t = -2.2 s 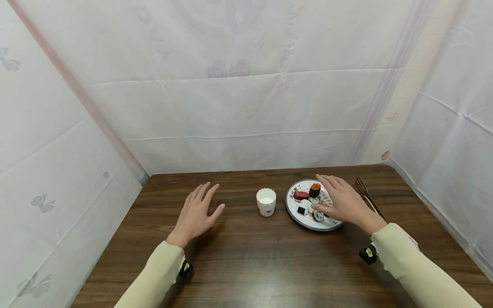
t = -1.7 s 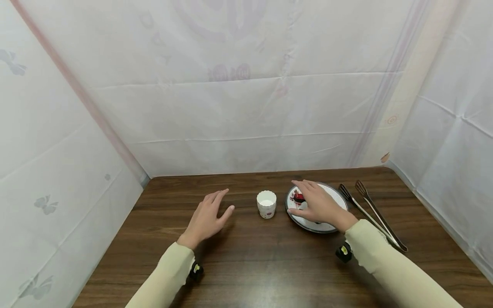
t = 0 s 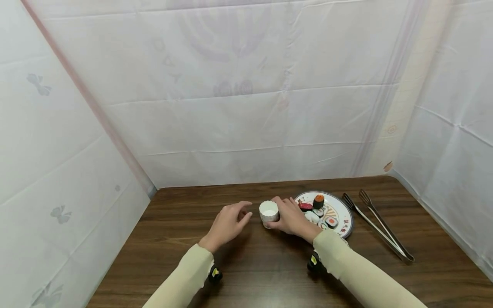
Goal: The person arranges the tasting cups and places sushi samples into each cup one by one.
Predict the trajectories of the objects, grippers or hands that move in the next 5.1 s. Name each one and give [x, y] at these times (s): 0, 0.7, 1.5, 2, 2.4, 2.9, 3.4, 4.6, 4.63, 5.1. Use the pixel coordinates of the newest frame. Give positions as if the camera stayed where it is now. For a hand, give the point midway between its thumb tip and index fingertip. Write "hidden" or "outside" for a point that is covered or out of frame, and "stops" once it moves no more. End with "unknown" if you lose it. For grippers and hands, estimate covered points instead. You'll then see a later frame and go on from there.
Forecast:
white scalloped paper cup: hidden hidden [268, 210] [266, 206] [261, 201] [250, 200] [224, 204] [182, 218] stops
left hand: [246, 211] [258, 216] [256, 218] [254, 213] [250, 209] [242, 209] [217, 213] [173, 227] stops

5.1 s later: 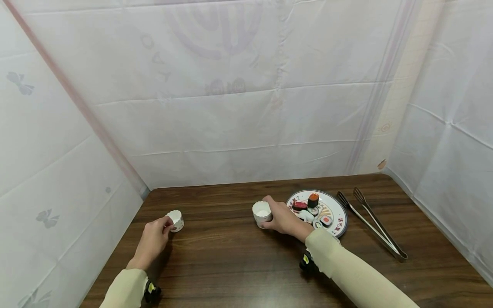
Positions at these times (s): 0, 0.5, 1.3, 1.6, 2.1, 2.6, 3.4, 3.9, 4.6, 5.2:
white scalloped paper cup: hidden hidden hidden hidden hidden hidden [265, 217] [265, 217] [264, 215] [257, 206]
left hand: [165, 228] [164, 228] [179, 216] [195, 213] [226, 217] [249, 220] [254, 225] [254, 225] [254, 225] [249, 216]

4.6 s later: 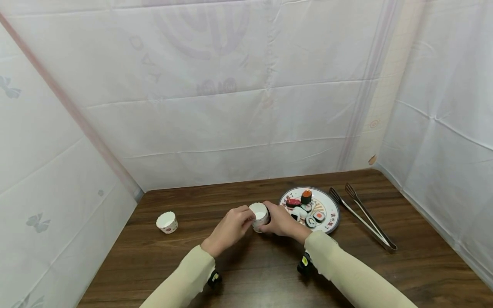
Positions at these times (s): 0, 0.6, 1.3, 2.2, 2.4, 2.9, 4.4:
white scalloped paper cup: [258, 213] [251, 204] [234, 202] [202, 211] [199, 213] [193, 217] [193, 220]
left hand: [248, 223] [243, 214] [225, 212] [194, 219] [190, 221] [184, 225] [183, 227]

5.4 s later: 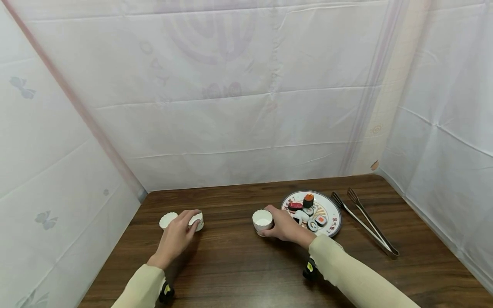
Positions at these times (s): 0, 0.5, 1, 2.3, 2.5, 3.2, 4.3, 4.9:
stack of white paper cups: [263, 222] [266, 227] [270, 231] [272, 235] stops
white scalloped paper cup: hidden hidden hidden [272, 230] [272, 230] [272, 231] [270, 227] [267, 220]
left hand: [193, 218] [207, 216] [234, 222] [260, 239] [260, 239] [259, 239] [259, 235] [258, 230]
right hand: [255, 223] [259, 228] [262, 232] [264, 234] stops

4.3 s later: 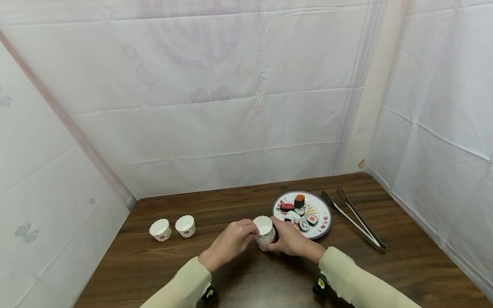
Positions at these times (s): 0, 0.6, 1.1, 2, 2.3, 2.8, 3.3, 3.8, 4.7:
white scalloped paper cup: [263, 228] [259, 221] [246, 213] [226, 214] [221, 215] [218, 220] stops
left hand: [252, 237] [250, 231] [239, 223] [218, 221] [213, 223] [209, 226] [209, 227] [209, 227] [217, 221]

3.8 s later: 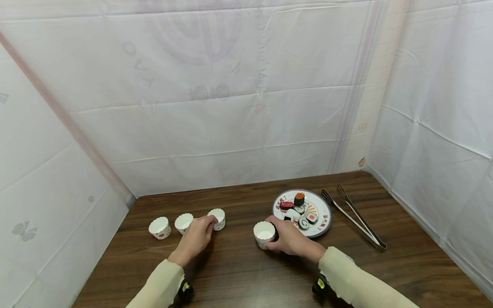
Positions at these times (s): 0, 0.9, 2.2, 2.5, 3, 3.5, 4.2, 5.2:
white scalloped paper cup: hidden hidden hidden hidden [264, 231] [265, 231] [264, 231] [248, 223]
left hand: [208, 226] [217, 220] [250, 235] [252, 238] [253, 240] [252, 240] [252, 241] [239, 234]

